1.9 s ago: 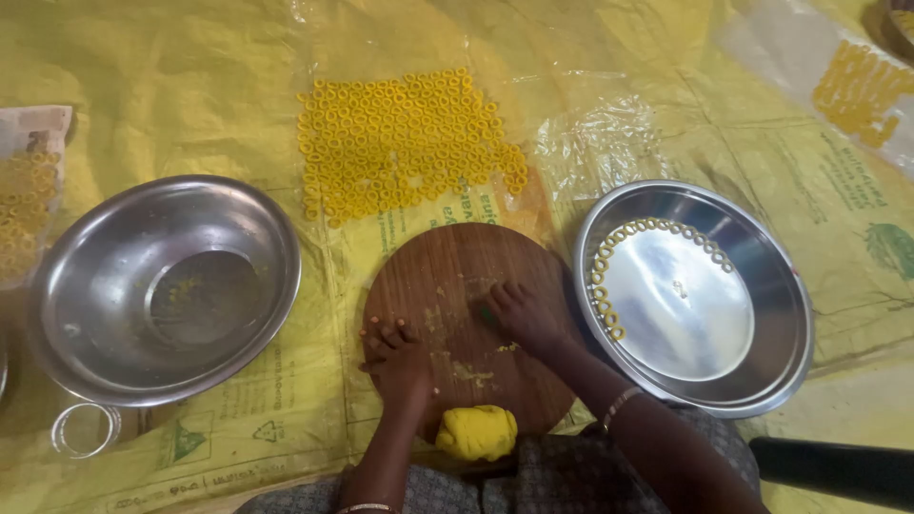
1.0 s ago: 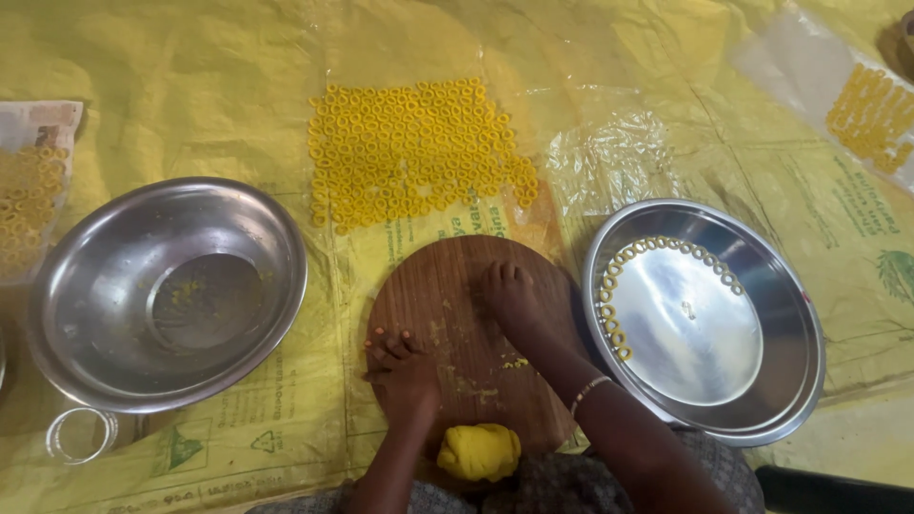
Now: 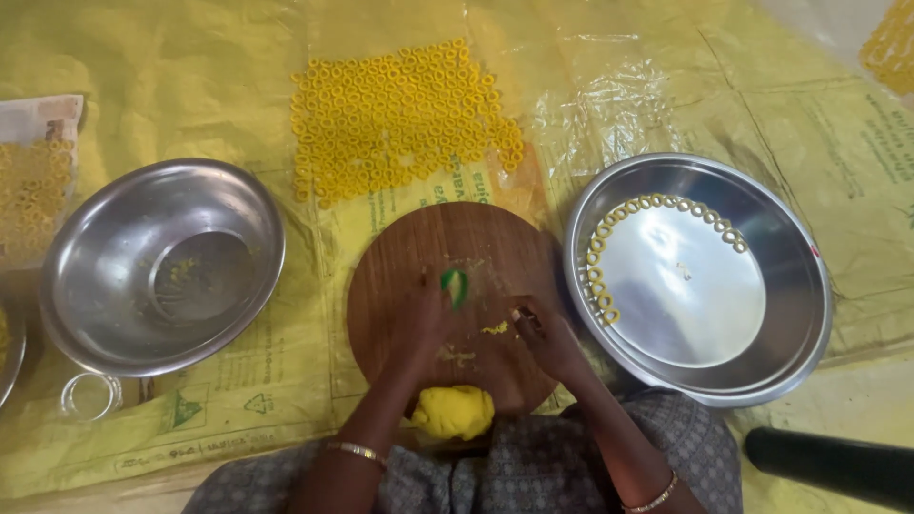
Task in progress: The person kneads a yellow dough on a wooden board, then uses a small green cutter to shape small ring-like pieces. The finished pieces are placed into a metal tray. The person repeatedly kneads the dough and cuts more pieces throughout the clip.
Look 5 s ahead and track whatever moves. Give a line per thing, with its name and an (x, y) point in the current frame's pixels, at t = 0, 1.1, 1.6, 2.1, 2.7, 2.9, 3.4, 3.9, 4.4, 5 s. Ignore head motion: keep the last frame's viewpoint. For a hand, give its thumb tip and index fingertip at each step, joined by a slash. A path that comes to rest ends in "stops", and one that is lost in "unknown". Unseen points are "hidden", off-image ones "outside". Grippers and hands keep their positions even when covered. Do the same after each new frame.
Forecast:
left hand: (449, 300)/(440, 281) (453, 282)/(445, 261) (475, 298)/(477, 284) (459, 263)/(463, 246) (500, 325)/(507, 305) (480, 315)/(483, 296) (480, 336)/(495, 311) (487, 315)/(491, 296) (432, 279)/(433, 265) (456, 277)/(462, 258)
right hand: (512, 317)/(509, 302) (506, 307)/(503, 296) (518, 297)/(527, 288) (519, 295)/(526, 285) (527, 309)/(525, 288) (532, 311)/(527, 289) (534, 308)/(529, 291) (531, 309)/(528, 289) stops

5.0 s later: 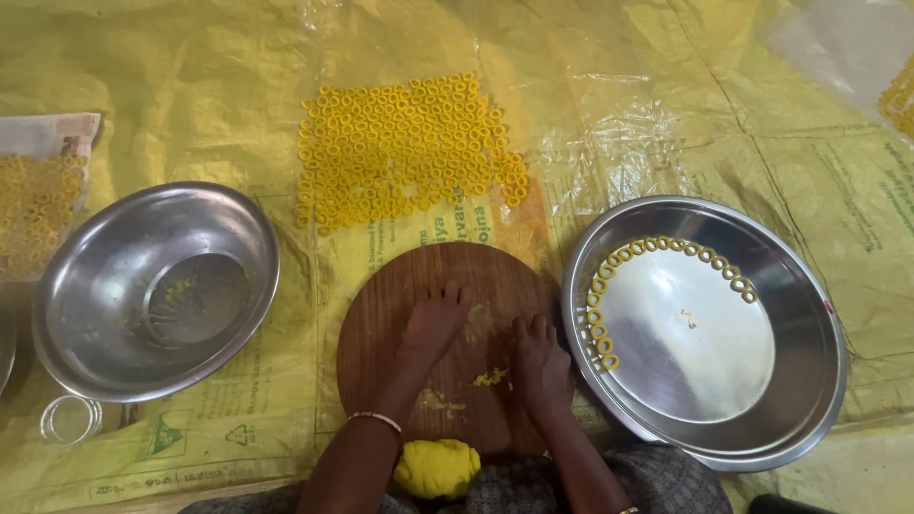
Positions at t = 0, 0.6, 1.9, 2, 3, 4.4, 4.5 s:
small round green cutter: hidden (435, 291) (417, 353) (424, 361) (485, 314) (438, 358) (452, 341)
left hand: (447, 311)/(454, 292) (429, 306)/(426, 280) (416, 362)/(405, 329) (426, 376)/(409, 331) (400, 401)/(351, 336) stops
right hand: (516, 352)/(518, 327) (511, 347)/(519, 331) (479, 353)/(476, 326) (453, 369)/(452, 338) (481, 320)/(493, 300) (443, 375)/(451, 331) (458, 374)/(455, 323)

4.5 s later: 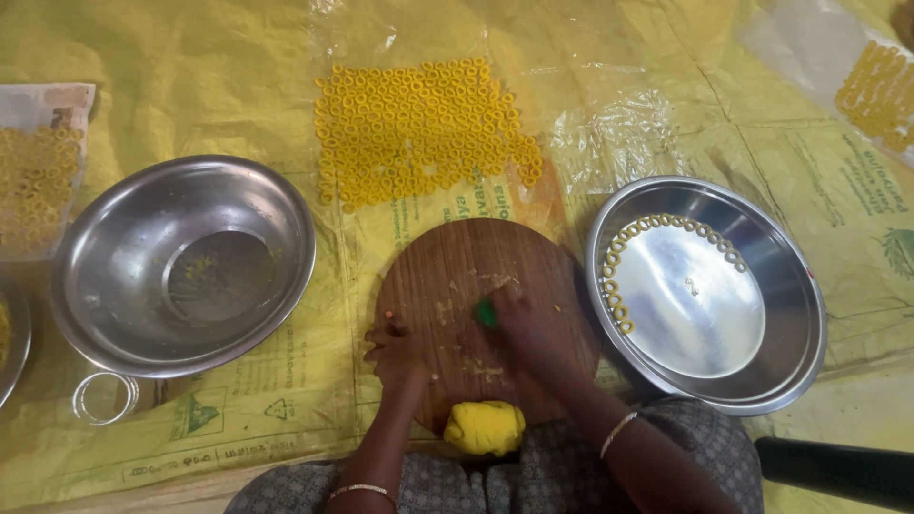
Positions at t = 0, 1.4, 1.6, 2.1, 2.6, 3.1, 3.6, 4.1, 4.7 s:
small round green cutter: (486, 313) (505, 286) (494, 287) (481, 307) (506, 278) (487, 303) (499, 275) (477, 292) (459, 339)
right hand: (491, 344)/(489, 296) (503, 302)/(514, 274) (487, 311)/(493, 281) (495, 311)/(500, 281) (505, 309)/(510, 277) (496, 319)/(492, 285) (491, 308)/(499, 270) (484, 326)/(483, 288) (474, 356)/(468, 315)

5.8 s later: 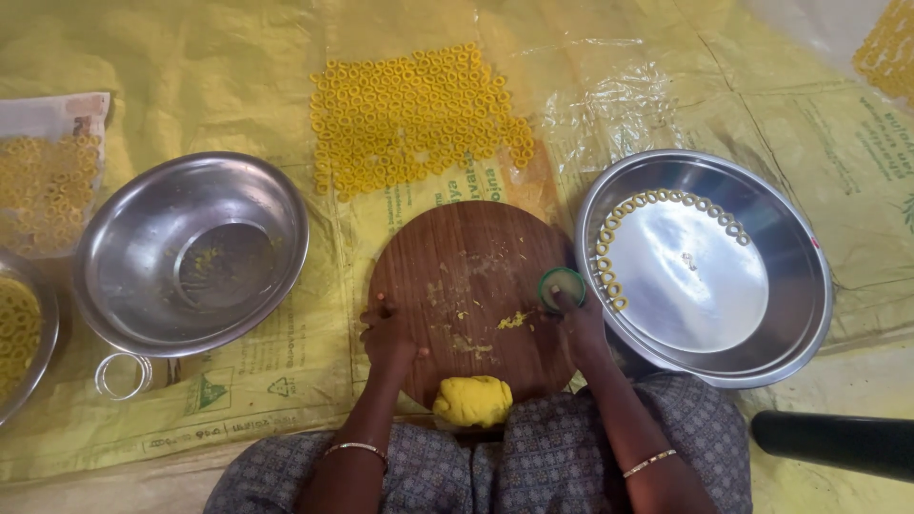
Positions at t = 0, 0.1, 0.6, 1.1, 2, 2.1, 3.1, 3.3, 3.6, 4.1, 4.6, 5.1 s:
yellow dough lump: (471, 401) (471, 401) (471, 401) (471, 401) (471, 401) (471, 401) (451, 383) (463, 332) (465, 309) (465, 258) (455, 314) (486, 326)
small round green cutter: (561, 290) (562, 290) (496, 343) (498, 344) (500, 346) (530, 316) (355, 391) stops
left hand: (426, 354)/(385, 297) (426, 350)/(383, 295) (426, 349)/(378, 295) (420, 351)/(379, 295) (413, 342)/(375, 289) (416, 345)/(376, 293) (426, 345)/(381, 294) (425, 341)/(385, 298) (424, 342)/(376, 301) (421, 345)/(378, 300) (424, 335)/(371, 303) (423, 349)/(372, 297)
right hand: (555, 289)/(557, 277) (554, 291)/(558, 278) (502, 353)/(499, 336) (454, 358)/(440, 343) (492, 367)/(493, 350) (516, 325)/(516, 308) (460, 396)/(456, 346) (452, 281)/(463, 237) (460, 248)/(473, 208) (449, 199)/(456, 171) (459, 324)/(450, 283) (486, 348)/(482, 312)

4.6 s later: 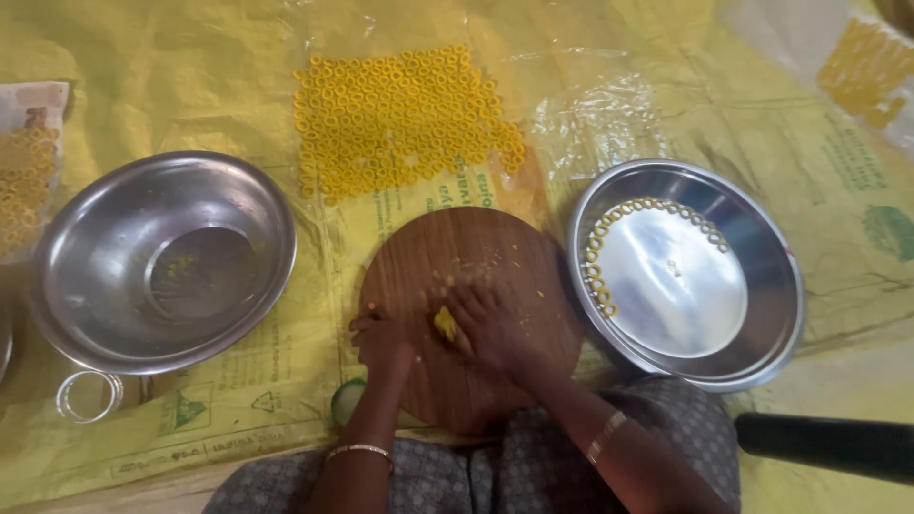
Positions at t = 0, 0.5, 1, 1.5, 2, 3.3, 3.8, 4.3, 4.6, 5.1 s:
yellow dough lump: (451, 323) (483, 335) (487, 288) (517, 348) (509, 245) (481, 276) (483, 326) stops
left hand: (416, 343)/(360, 310) (415, 358)/(362, 305) (417, 358)/(366, 309) (414, 358)/(365, 306) (416, 357)/(366, 302) (409, 349)/(366, 307) (447, 352)/(457, 298) (480, 369)/(470, 336) (473, 364)/(473, 355) (470, 368)/(467, 325)
right hand: (456, 333)/(448, 292) (485, 358)/(481, 321) (488, 262)/(484, 238) (528, 385)/(533, 334) (518, 179)/(535, 150) (447, 270)/(471, 234) (540, 319)/(538, 304) (484, 319)/(484, 303) (482, 320)/(484, 302) (481, 307)/(477, 277)

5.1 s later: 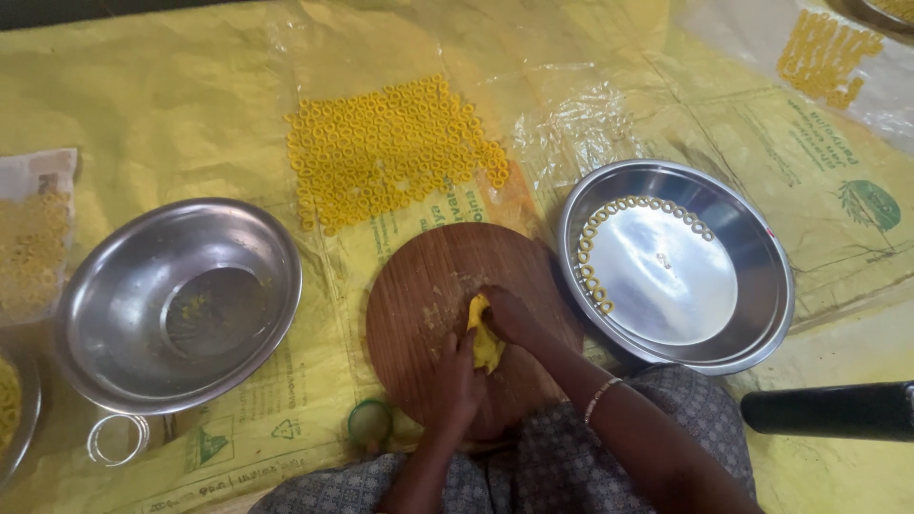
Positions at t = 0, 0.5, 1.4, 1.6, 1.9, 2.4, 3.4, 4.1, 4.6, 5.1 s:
yellow dough lump: (483, 334) (465, 313) (459, 313) (452, 309) (465, 323) (449, 312) (445, 312) (518, 282) (508, 326) (514, 350)
left hand: (478, 371)/(472, 330) (489, 355)/(458, 329) (473, 345)/(441, 320) (478, 344)/(446, 317) (474, 356)/(454, 336) (471, 331)/(449, 324) (429, 367)/(419, 334) (432, 371)/(423, 352) (430, 377)/(412, 327) (248, 375)/(237, 383)
right hand: (484, 313)/(477, 285) (468, 325)/(462, 297) (461, 331)/(457, 294) (457, 311)/(451, 292) (465, 343)/(460, 299) (450, 327)/(450, 296) (446, 329)/(448, 291) (530, 336)/(521, 285) (512, 337)/(511, 319) (502, 344)/(508, 305)

